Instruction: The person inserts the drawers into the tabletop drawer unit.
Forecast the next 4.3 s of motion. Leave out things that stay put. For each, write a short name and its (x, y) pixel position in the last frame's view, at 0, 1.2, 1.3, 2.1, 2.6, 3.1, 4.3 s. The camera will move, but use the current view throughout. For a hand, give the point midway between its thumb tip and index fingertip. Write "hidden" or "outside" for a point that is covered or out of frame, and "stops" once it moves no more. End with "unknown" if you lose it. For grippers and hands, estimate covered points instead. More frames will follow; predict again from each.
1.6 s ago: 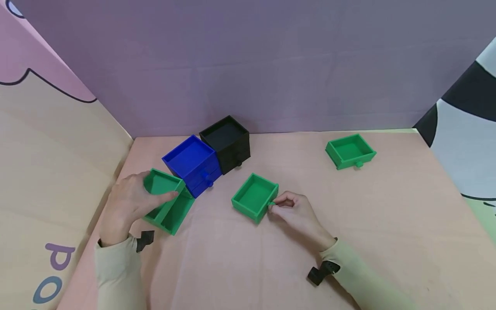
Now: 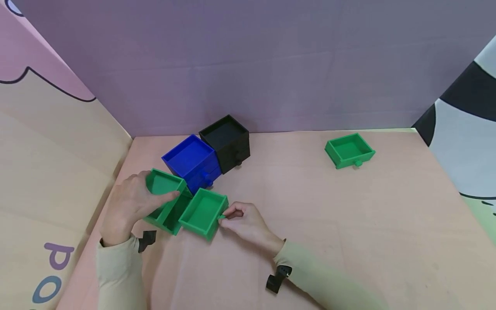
green plastic drawer: (204, 214) (191, 215) (191, 215) (189, 216) (188, 216) (186, 215) (182, 213)
right hand: (231, 218) (219, 219) (219, 219) (218, 221) (216, 221) (212, 220) (208, 217)

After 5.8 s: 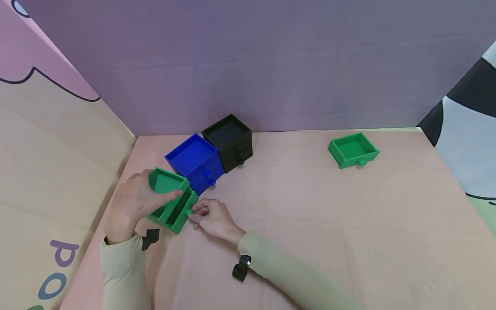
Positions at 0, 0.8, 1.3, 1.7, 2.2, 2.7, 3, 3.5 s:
right hand: (202, 212) (218, 208) (254, 198) (283, 190) (320, 179) (366, 164) (374, 163) (364, 163)

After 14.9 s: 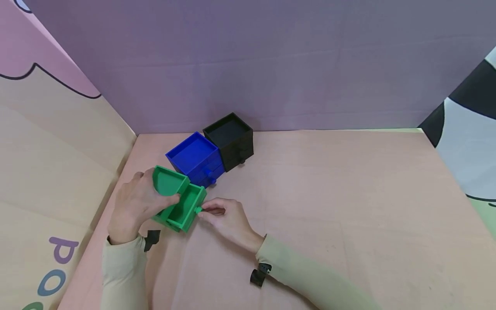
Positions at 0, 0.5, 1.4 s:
right hand: (211, 210) (208, 208) (201, 205)

